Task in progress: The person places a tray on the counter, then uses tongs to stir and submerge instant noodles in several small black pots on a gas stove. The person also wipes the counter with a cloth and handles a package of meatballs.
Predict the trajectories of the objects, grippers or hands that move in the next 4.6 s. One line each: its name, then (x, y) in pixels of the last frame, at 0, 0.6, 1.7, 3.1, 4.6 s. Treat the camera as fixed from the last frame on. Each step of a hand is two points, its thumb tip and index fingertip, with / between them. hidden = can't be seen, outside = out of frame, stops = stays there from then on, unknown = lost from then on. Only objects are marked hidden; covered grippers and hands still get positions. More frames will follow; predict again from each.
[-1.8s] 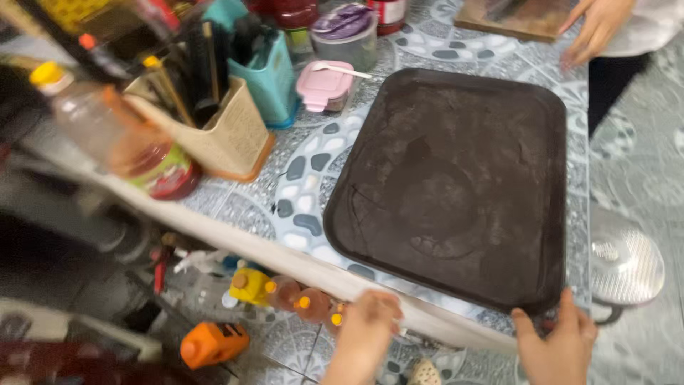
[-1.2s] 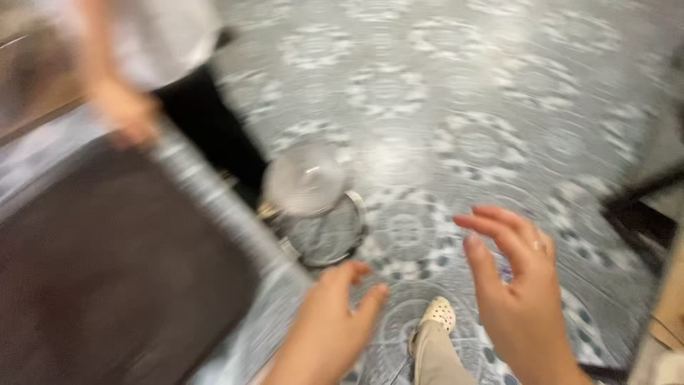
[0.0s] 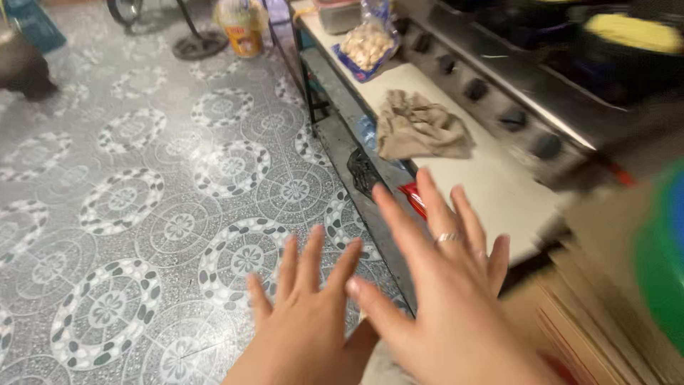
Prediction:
metal tongs: hidden outside outside outside (526, 19)
left hand: (377, 324)/(352, 243) (336, 126)/(329, 102) (384, 7)/(381, 8) (371, 44)/(375, 51) (426, 114)/(441, 79)
right hand: (364, 294)/(381, 203) (330, 75)/(343, 49) outside (407, 13)/(415, 26) (512, 53)/(558, 40)

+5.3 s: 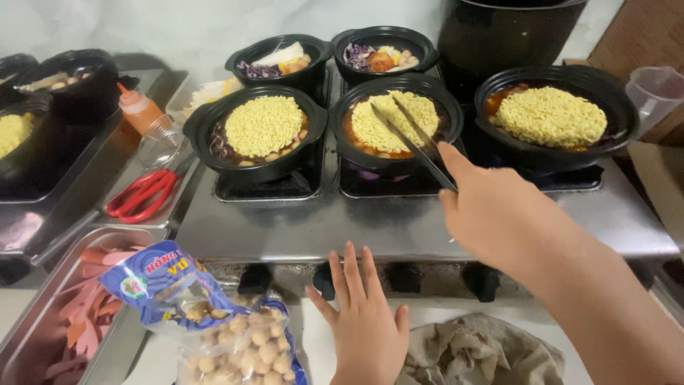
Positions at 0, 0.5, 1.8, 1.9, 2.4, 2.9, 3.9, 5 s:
metal tongs: (422, 150) (414, 153) (416, 199) (416, 197) (393, 232) (373, 304) outside hidden
left hand: (401, 310)/(362, 248) (393, 317)/(363, 246) (380, 313)/(360, 246) (385, 314)/(361, 245) (401, 372)/(386, 343) outside outside unknown
right hand: (449, 194)/(455, 143) (439, 207)/(449, 151) (420, 276)/(431, 245) (422, 282)/(428, 252) (415, 318)/(421, 278) outside/(412, 356) outside unknown

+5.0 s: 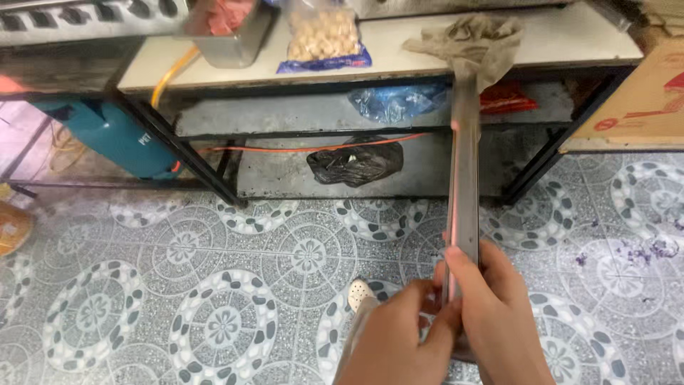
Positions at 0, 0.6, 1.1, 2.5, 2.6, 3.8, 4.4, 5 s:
metal tongs: (464, 209) (425, 217) (393, 116) outside outside outside (191, 41) (247, 74)
blue and clear bag of meatballs: (323, 32) (323, 32) (323, 32) (319, 36) (323, 22) (120, 6) (149, 14) (143, 4)
left hand: (458, 300)/(447, 287) (426, 308)/(410, 302) (351, 183)/(349, 187) (315, 47)/(301, 49) (305, 29)/(299, 26) (137, 17)/(143, 18) (147, 3)/(149, 7) (180, 41)/(117, 8)
right hand: (453, 243)/(443, 237) (421, 245)/(411, 244) (379, 158)/(384, 153) (340, 31)/(349, 39) (346, 11)/(352, 20) outside (173, 82)/(189, 83) (219, 102)/(234, 113)

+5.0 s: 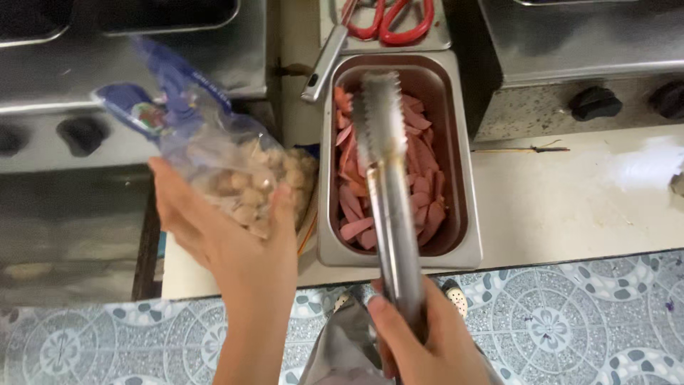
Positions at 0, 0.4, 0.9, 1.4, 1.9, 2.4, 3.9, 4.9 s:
metal tongs: (393, 219) (401, 245) (525, 244) (591, 163) (575, 198) (580, 242) (602, 297) (258, 367)
blue and clear bag of meatballs: (224, 160) (219, 177) (244, 220) stops
thin charred wooden stick: (524, 150) (524, 150) (524, 150) (524, 150) (524, 150) (524, 150) (514, 199) outside
left hand: (283, 192)/(151, 163) (269, 204)/(152, 179) (430, 377)/(401, 358) (514, 383)/(500, 370) (531, 314)/(519, 312) (474, 376)/(465, 370) (473, 203)/(472, 192) outside
right hand: (376, 304)/(382, 295) (391, 339)/(396, 322) (546, 329)/(544, 304) (622, 195)/(624, 164) (621, 231)/(620, 211) (622, 297)/(624, 275) (599, 340)/(581, 325) outside

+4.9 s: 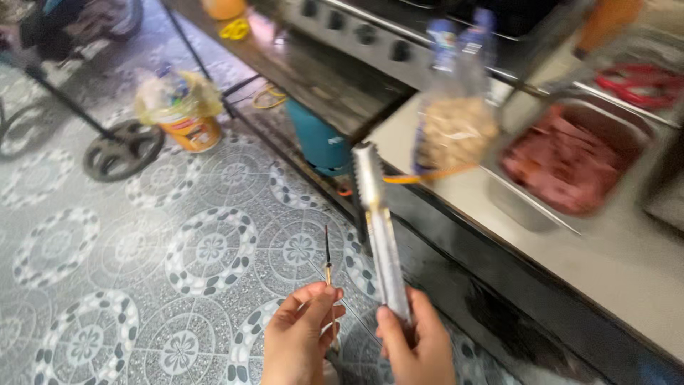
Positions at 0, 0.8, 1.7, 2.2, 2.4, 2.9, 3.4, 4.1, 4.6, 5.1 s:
metal tongs: (383, 246) (192, 131) (157, 59) (174, 73) (178, 91) (185, 142) (194, 283) outside outside outside
thin charred wooden stick: (329, 280) (142, 139) hidden hidden hidden hidden hidden hidden hidden hidden
left hand: (328, 293)/(326, 290) (178, 164)/(181, 167) (155, 103)/(153, 105) (171, 116)/(179, 121) (169, 108)/(177, 122) (152, 171)/(161, 185) (154, 309)/(160, 314) outside outside outside
right hand: (384, 315)/(387, 291) (193, 158)/(200, 155) (149, 68)/(155, 74) (162, 82)/(171, 87) (161, 101)/(170, 105) (139, 159)/(163, 165) (129, 283)/(148, 302) outside outside outside

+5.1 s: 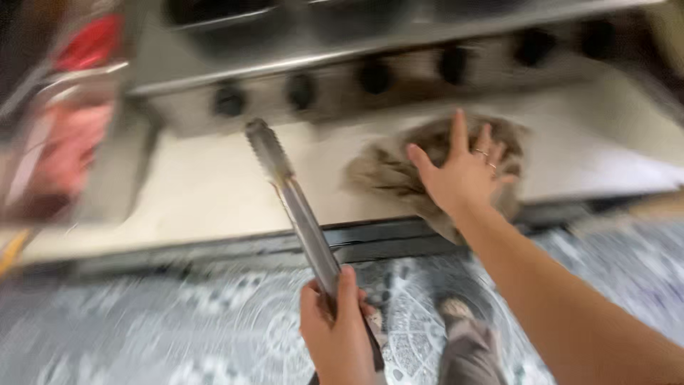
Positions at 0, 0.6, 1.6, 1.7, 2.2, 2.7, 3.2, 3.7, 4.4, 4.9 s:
metal tongs: (310, 235) (361, 258) (218, 245) (210, 246) (204, 244) (165, 266) (212, 250) (312, 227) (266, 236) (274, 237)
beige cleaning cloth: (444, 171) (593, 137) (318, 154) (303, 155) (254, 181) (280, 160) (330, 181) (380, 178) (452, 175) (521, 140)
left hand: (346, 275)/(343, 283) (405, 265)/(405, 276) (271, 260)/(273, 270) (265, 261)/(263, 272) (247, 266)/(243, 277) (223, 284)/(216, 296) (256, 282)/(243, 292) (351, 268)/(335, 276) (318, 255)/(314, 271) (321, 257)/(317, 274)
right hand: (409, 154)/(457, 114) (545, 160)/(542, 126) (282, 165)/(281, 133) (266, 168)/(263, 135) (252, 215)/(229, 194) (258, 166)/(260, 141) (326, 199)/(312, 168) unknown

